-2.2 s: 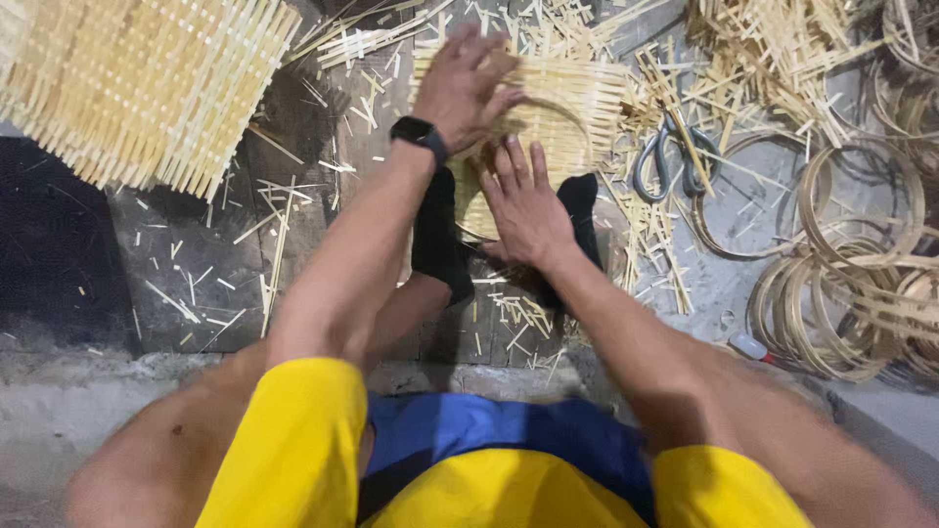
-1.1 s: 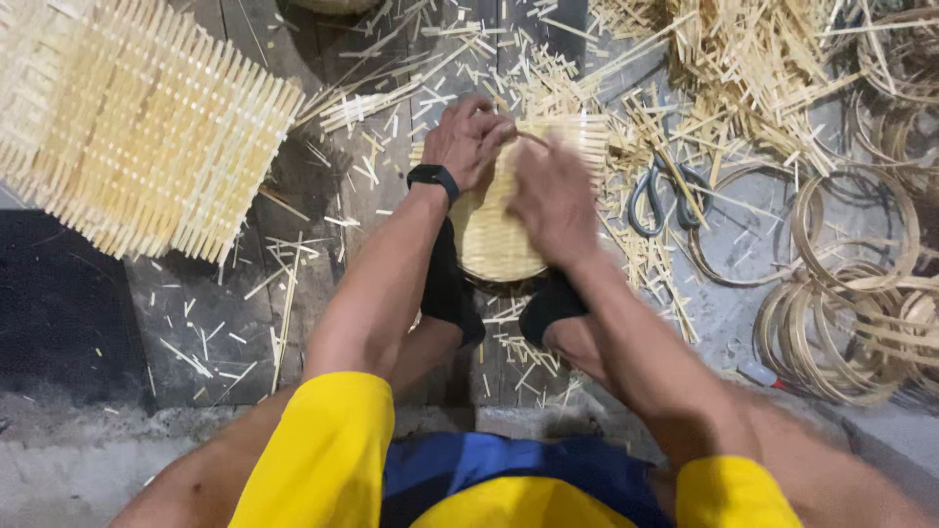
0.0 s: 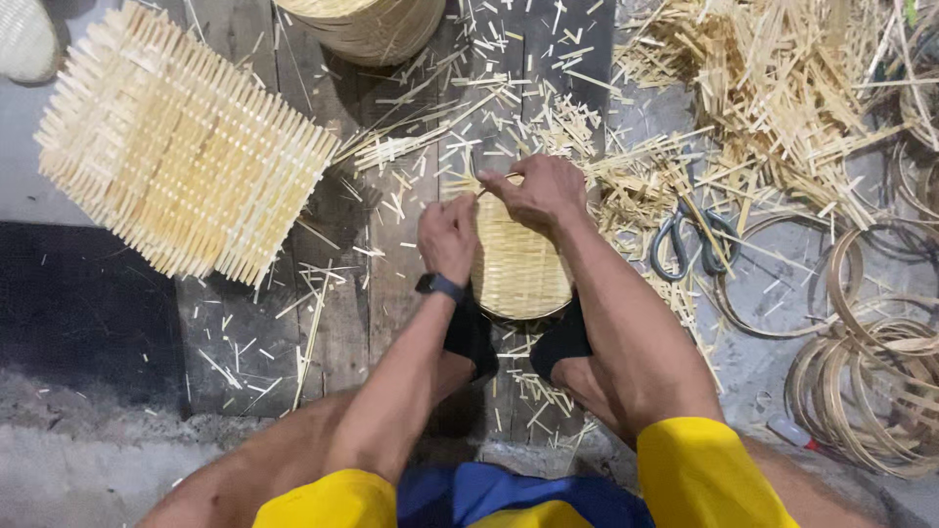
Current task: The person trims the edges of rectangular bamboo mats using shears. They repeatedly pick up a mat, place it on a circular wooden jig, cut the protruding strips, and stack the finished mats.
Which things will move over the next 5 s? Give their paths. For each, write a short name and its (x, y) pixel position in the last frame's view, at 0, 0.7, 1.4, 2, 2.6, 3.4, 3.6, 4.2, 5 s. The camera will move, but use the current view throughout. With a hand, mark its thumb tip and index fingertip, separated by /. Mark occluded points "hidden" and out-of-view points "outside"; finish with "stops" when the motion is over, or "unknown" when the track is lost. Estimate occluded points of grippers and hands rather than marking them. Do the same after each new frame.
woven bamboo mat: (516, 249) (513, 250) (514, 244) (536, 269) (513, 243) (520, 248) (519, 249) (532, 259) (531, 255)
thin bamboo hoop: (516, 246) (513, 250) (514, 244) (536, 269) (514, 246) (520, 251) (519, 252) (532, 259) (531, 258)
round wooden jig: hidden hidden hidden (535, 260) (518, 243) (523, 248) (522, 249) (536, 259) (535, 257)
large metal shears: (688, 216) (688, 216) (688, 216) (688, 216) (660, 226) (628, 261) (595, 233) (607, 228) (599, 224)
left hand: (465, 195)/(459, 195) (460, 198)/(454, 197) (487, 171)/(472, 184) (521, 322)/(526, 316) (548, 268)/(498, 195) (564, 275)/(523, 209) (573, 263)/(527, 205) (560, 294)/(564, 230) (572, 259)/(533, 220)
right hand: (478, 176)/(509, 182) (501, 163)/(506, 171) (568, 168)/(566, 188) (720, 286)/(734, 280) (655, 266)/(678, 251) (627, 288)/(658, 263) (605, 262)/(640, 240) (630, 244)/(651, 231) (625, 242)/(641, 227)

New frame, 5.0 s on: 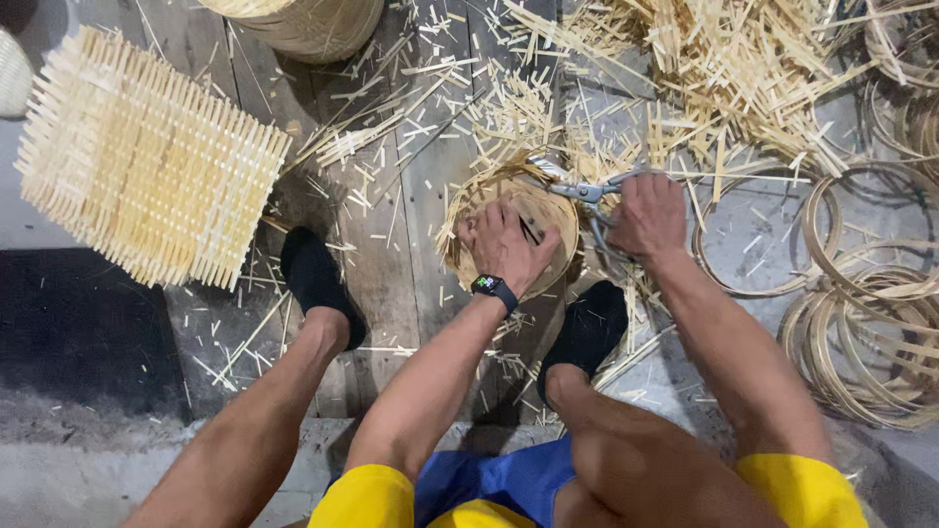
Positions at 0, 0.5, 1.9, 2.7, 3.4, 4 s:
round wooden jig: (515, 230) (517, 234) (513, 241) (507, 248) (508, 243) (501, 240)
left hand: (552, 230)/(511, 193) (555, 252)/(528, 206) (539, 268)/(488, 200) (509, 291)/(511, 212) (525, 285)/(516, 207) (529, 264)/(493, 198)
right hand: (615, 210)/(631, 194) (623, 207)/(640, 197) (597, 234)/(636, 197) (619, 222)/(638, 206) (597, 224)/(621, 198) (603, 214)/(625, 202)

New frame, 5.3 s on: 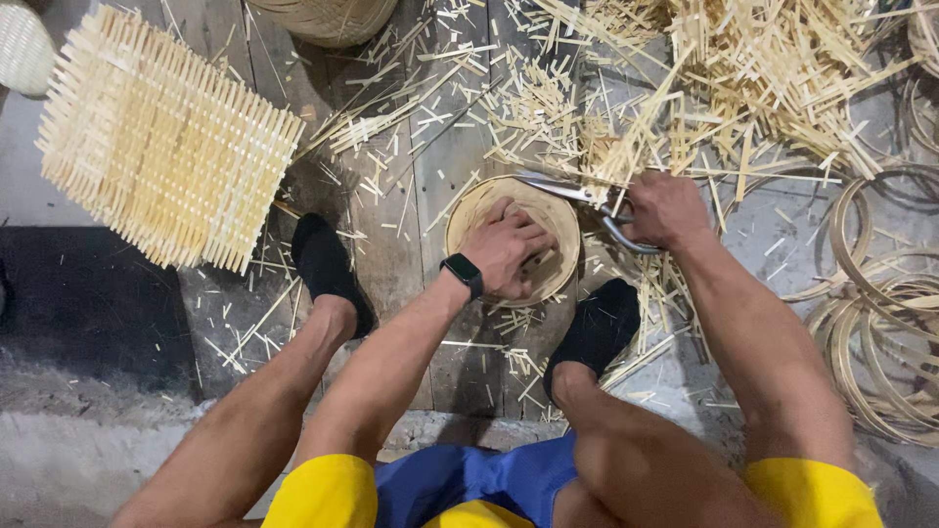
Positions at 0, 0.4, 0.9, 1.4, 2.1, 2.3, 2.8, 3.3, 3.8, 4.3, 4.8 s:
woven bamboo mat: (512, 241) (519, 239) (531, 247) (530, 252) (519, 254) (520, 250) (522, 234) (525, 230) (523, 231) (529, 207) (469, 210)
thin bamboo hoop: (512, 241) (519, 239) (531, 247) (530, 252) (519, 254) (520, 250) (522, 234) (525, 230) (523, 231) (529, 207) (469, 210)
round wooden jig: (515, 243) (520, 242) (526, 254) (526, 255) (523, 255) (525, 252) (527, 233) (529, 231) (553, 230) (554, 216) (578, 230)
large metal shears: (594, 198) (669, 169) (695, 166) stops
left hand: (522, 286)/(551, 244) (548, 244)/(551, 216) (552, 195)/(552, 187) (548, 188)/(546, 183) (470, 226)/(461, 225) (474, 271)/(480, 285) (501, 278)/(509, 283) (514, 282)/(520, 285) (510, 265)/(499, 234) (511, 203)/(513, 179) (425, 163)/(438, 173)
right hand: (620, 222)/(642, 204) (665, 196)/(696, 191) (573, 236)/(576, 239) (575, 233)/(581, 237) (576, 253)/(584, 255) (579, 257)/(587, 258) (583, 241)/(590, 245) (584, 236)/(589, 243) (534, 239)/(586, 193) (536, 244)/(584, 196) (592, 257)/(597, 216)

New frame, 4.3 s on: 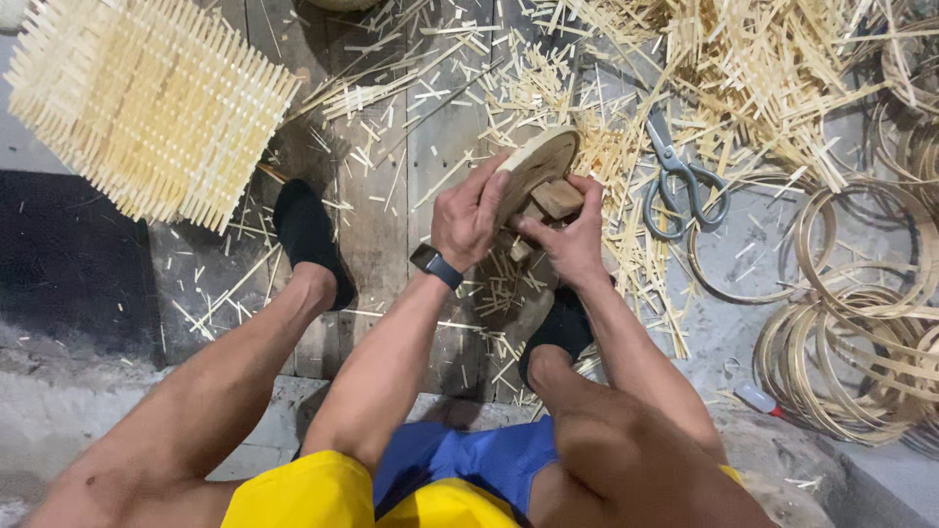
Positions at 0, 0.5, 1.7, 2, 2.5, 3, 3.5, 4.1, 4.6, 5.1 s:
woven bamboo mat: (525, 173) (464, 174) (511, 192) (516, 181) outside outside outside stops
thin bamboo hoop: (525, 173) (465, 174) (511, 192) (516, 181) outside outside outside stops
round wooden jig: (541, 194) (563, 210) (540, 265) (512, 198) (512, 198) (512, 198) (512, 198) (512, 198) hidden hidden
woven bamboo mat: (153, 103) (153, 103) (153, 103) (153, 103) (153, 103) (153, 103) (153, 103) (164, 65) (509, 186) (518, 179)
left hand: (501, 175)/(503, 153) (412, 131)/(423, 145) (471, 129)/(472, 121) (519, 270)/(541, 238) outside outside (309, 17)/outside (193, 113)/(207, 126) (496, 242)/(496, 230) (448, 183)/(438, 177)
right hand: (519, 224)/(568, 180) (573, 240)/(580, 201) (620, 253)/(596, 249) (598, 260)/(588, 258) (596, 255)/(588, 254) (593, 251)/(588, 255) (588, 245)/(571, 255) (577, 213)/(560, 221) (581, 207)/(590, 202) (587, 202)/(601, 191)

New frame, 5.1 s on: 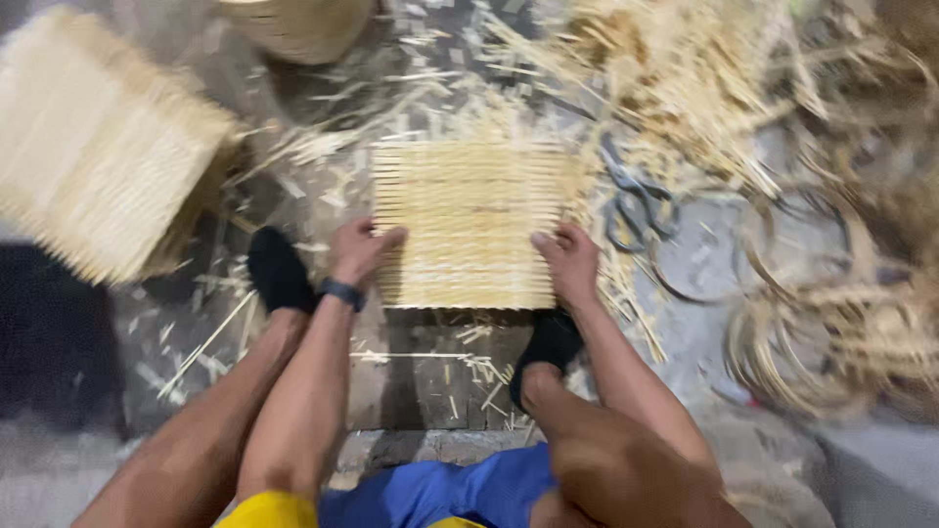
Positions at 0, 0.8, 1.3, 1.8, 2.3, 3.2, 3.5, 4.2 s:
thin bamboo hoop: hidden (806, 283) (685, 264) (527, 272) (474, 221) (474, 219) (474, 222) (474, 232)
left hand: (403, 232)/(393, 227) (333, 206)/(300, 190) (527, 173)/(567, 173) (414, 181)/(401, 222) (400, 209)/(395, 197) (409, 220)/(398, 212) (410, 224)/(399, 214) (438, 187)/(423, 157)
right hand: (536, 240)/(547, 230) (752, 290)/(761, 289) (900, 193)/(805, 232) (664, 192)/(652, 265) (547, 212)/(559, 202) (536, 209)/(549, 202) (535, 211)/(547, 205) (457, 299)/(476, 223)

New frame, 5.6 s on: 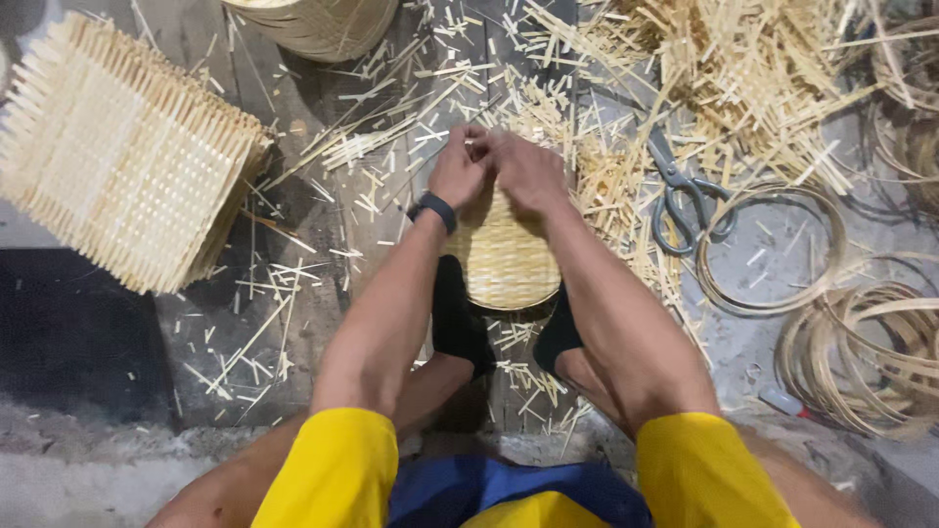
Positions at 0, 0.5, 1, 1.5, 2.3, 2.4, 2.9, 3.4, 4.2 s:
round wooden jig: hidden hidden hidden (564, 232) (516, 240) (512, 244) (514, 240) (505, 236) (525, 240)
large metal shears: (675, 179) (675, 179) (675, 179) (675, 179) (660, 230) (649, 250) (681, 257) (582, 267) (607, 221)
woven bamboo mat: (509, 238) (498, 241) (512, 216) (552, 228) (506, 238) (502, 242) (503, 237) (496, 231) (518, 238)
thin bamboo hoop: (509, 235) (496, 239) (512, 225) (563, 242) (512, 243) (508, 248) (511, 241) (502, 236) (525, 240)
left hand: (491, 149)/(480, 132) (444, 188)/(440, 201) (461, 203)/(457, 211) (532, 289)/(543, 280) (546, 271)/(500, 198) (545, 272)/(505, 198) (534, 276)/(530, 197) (528, 267)/(496, 205) (555, 258)/(516, 202)
right hand: (497, 142)/(491, 138) (440, 171)/(487, 184) (618, 141)/(632, 128) (683, 261)/(691, 252) (649, 259)/(648, 250) (649, 282)/(641, 268) (660, 274)/(651, 286) (558, 290)/(570, 306) (609, 242)/(643, 222)

